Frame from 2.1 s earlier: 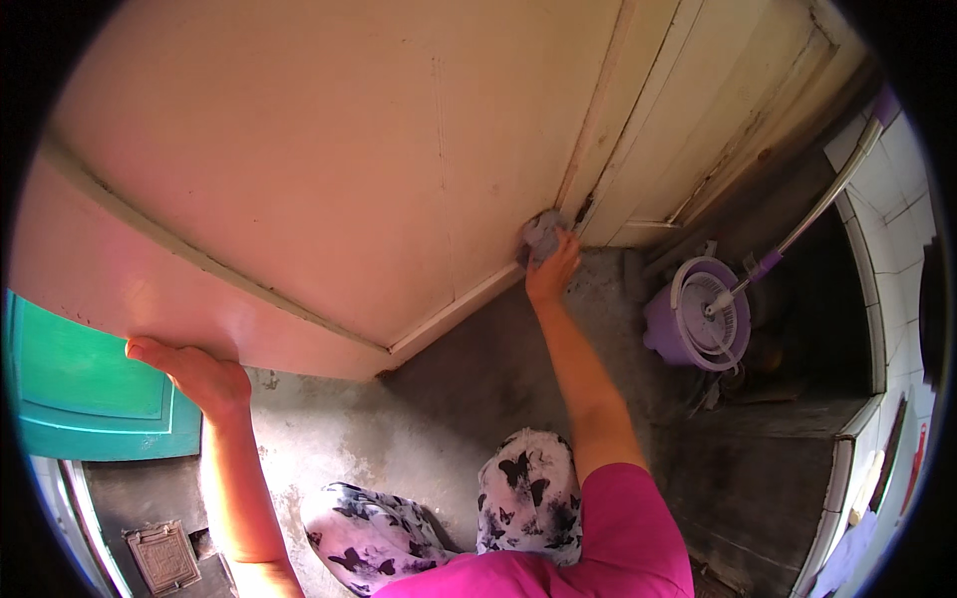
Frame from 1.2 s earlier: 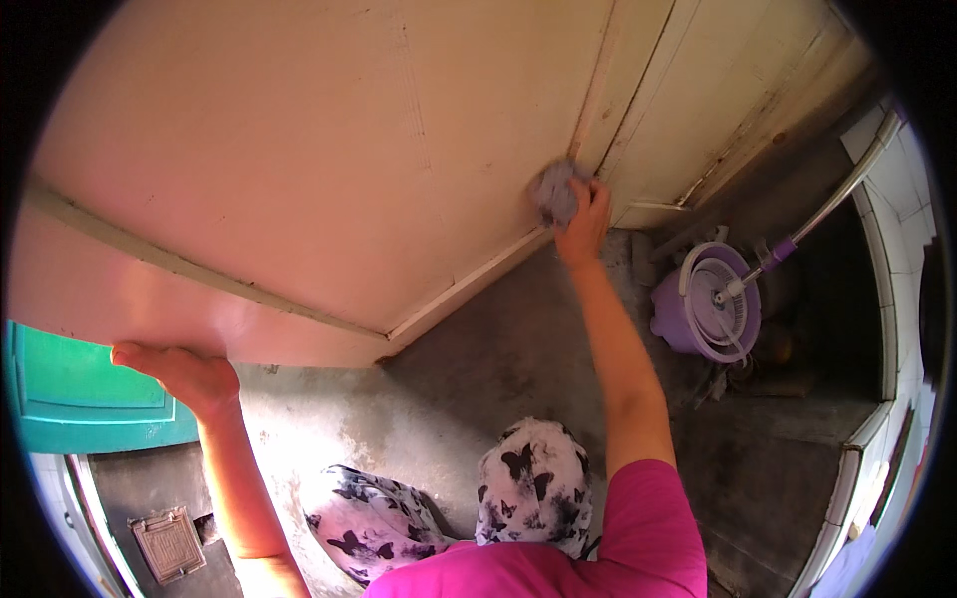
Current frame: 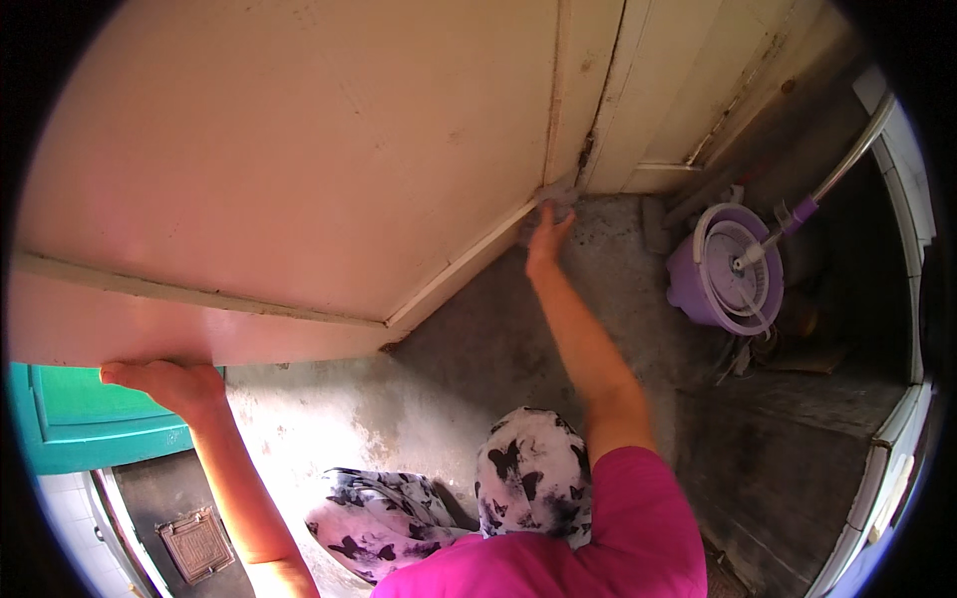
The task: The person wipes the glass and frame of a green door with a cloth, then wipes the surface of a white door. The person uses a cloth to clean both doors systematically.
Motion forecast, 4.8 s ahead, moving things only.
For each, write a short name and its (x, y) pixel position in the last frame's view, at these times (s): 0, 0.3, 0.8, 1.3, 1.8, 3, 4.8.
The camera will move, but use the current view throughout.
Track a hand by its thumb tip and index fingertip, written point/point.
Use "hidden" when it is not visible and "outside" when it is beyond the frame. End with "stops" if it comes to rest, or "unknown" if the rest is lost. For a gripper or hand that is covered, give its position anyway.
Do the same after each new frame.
grey cloth: (552, 206) (469, 285) (556, 209) (553, 226) (414, 346) (435, 312) (230, 248)
white wooden panel door: (292, 157) (305, 159) (309, 164) (316, 166) (310, 162) (295, 175) (288, 172)
left hand: (98, 380)/(108, 318) (95, 372)/(108, 316) (85, 380)/(98, 323) (82, 375)/(97, 313) (84, 368)/(102, 308) (120, 331)/(138, 268) (146, 255)/(197, 194)
right hand: (539, 203)/(564, 205) (473, 281)/(481, 262) (571, 195)/(579, 201) (566, 211)/(558, 215) (402, 332)/(398, 330) (448, 309)/(436, 282) (267, 289)/(239, 292)

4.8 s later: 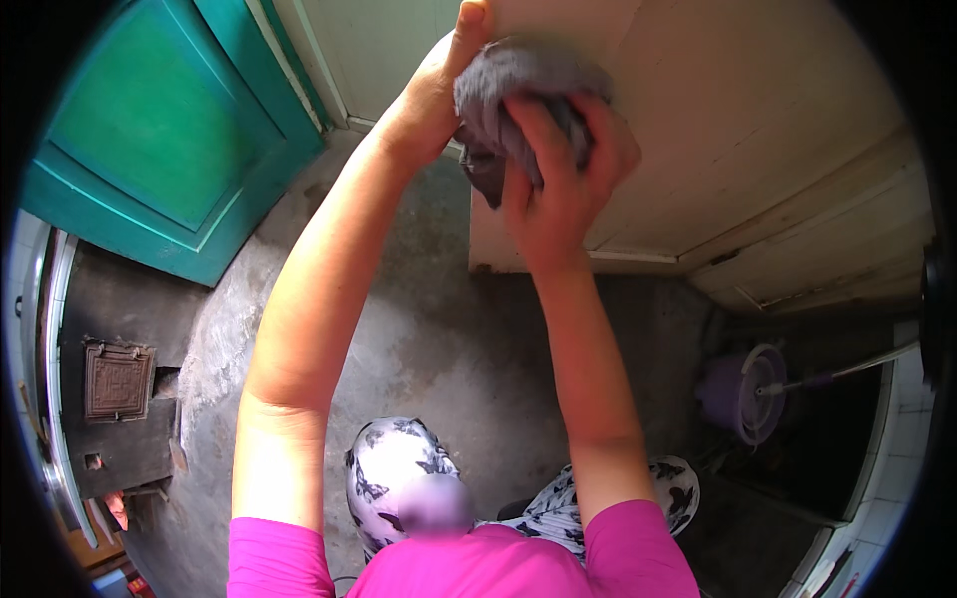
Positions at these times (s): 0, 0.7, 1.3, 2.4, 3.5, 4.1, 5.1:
grey cloth: (520, 102) (522, 108) (551, 103) (616, 50) (512, 269) outside (508, 178)
white wooden panel door: (688, 127) (715, 83) (726, 81) (735, 137) (701, 129) (672, 78) (742, 51)
left hand: (456, 9)/(520, 26) (450, 7)/(499, 30) (471, 12)/(514, 32) (463, 10)/(503, 30) (477, 12)/(509, 31) (433, 15)/(529, 44) (481, 28)/(512, 27)
right hand: (505, 171)/(501, 149) (532, 148)/(520, 111) (561, 143)/(547, 99) (598, 101)/(635, 48) (509, 279)/(511, 255) unknown

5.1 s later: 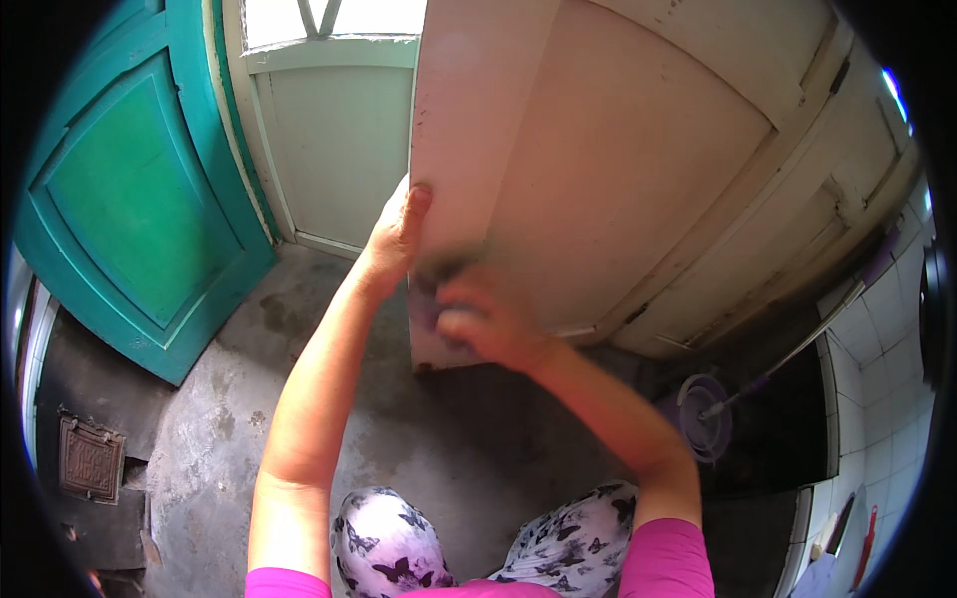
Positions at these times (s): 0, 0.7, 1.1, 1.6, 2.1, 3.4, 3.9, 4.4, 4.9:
grey cloth: (441, 289) (497, 244) (461, 351) (537, 344) (479, 349) (465, 300) (483, 283) (553, 118) (526, 325)
white wooden panel door: (606, 157) (587, 194) (577, 207) (554, 221) (549, 219) (525, 206) (548, 194) (629, 179) (589, 156)
left hand: (418, 180)/(438, 167) (410, 179)/(428, 177) (404, 174)/(416, 167) (373, 174)/(379, 161) (367, 173)/(379, 160) (349, 179)/(364, 166) (372, 174)/(380, 165) (373, 180)/(393, 175) (381, 189)/(406, 188)
right hand: (454, 327)/(451, 306) (452, 271)/(482, 246) (450, 369)/(459, 345) (540, 351)/(552, 341) (471, 350)/(498, 345) (445, 315)/(480, 301) (456, 285)/(497, 271) (516, 156)/(528, 116) (526, 343)/(508, 333)

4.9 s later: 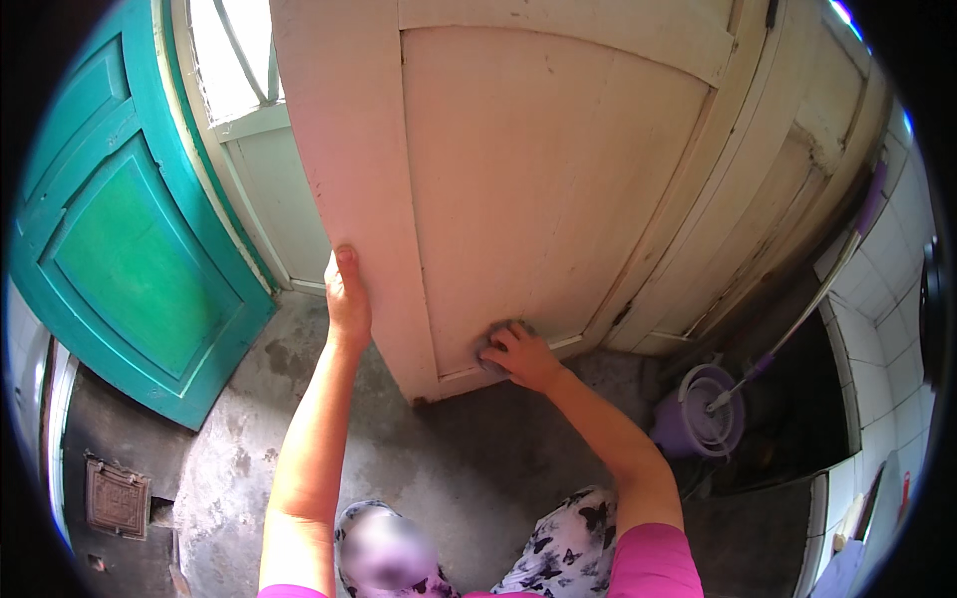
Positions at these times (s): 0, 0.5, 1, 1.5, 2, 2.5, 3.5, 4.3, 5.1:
grey cloth: (499, 342) (363, 9) (736, 88) (268, 37) (712, 68) (326, 10) (633, 244) (664, 147) (601, 280)
white wooden panel door: (516, 179) (516, 220) (517, 191) (541, 156) (524, 177) (557, 153) (518, 182) (475, 199) (506, 189)
left hand: (336, 245)/(363, 237) (327, 245)/(352, 237) (336, 249)/(357, 240) (333, 248)/(353, 239) (337, 242)/(362, 232) (334, 247)/(356, 238) (326, 255)/(340, 240) (302, 257)/(308, 242) (320, 254)/(329, 239)
right hand: (502, 359)/(482, 352) (374, 36)/outside (731, 76)/(755, 68) (293, 76)/(265, 65) (698, 69)/(725, 52) (354, 65)/(334, 25) (625, 251)/(645, 233) (639, 175)/(675, 155) (607, 281)/(625, 267)

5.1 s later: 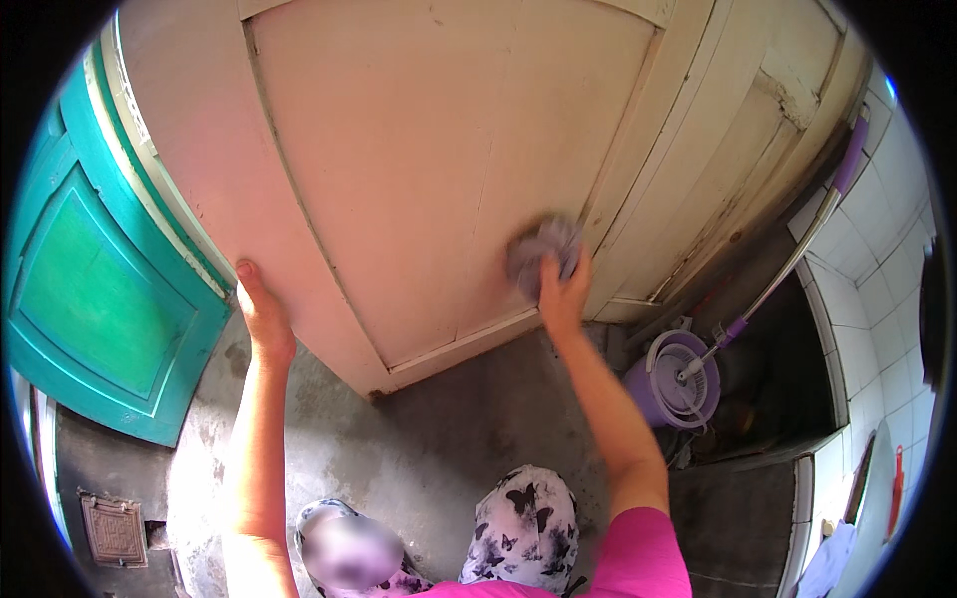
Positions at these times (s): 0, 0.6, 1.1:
grey cloth: (543, 251) (539, 258) (538, 271)
right hand: (549, 252)/(569, 235) (530, 264)/(556, 243) (539, 262)/(565, 253)

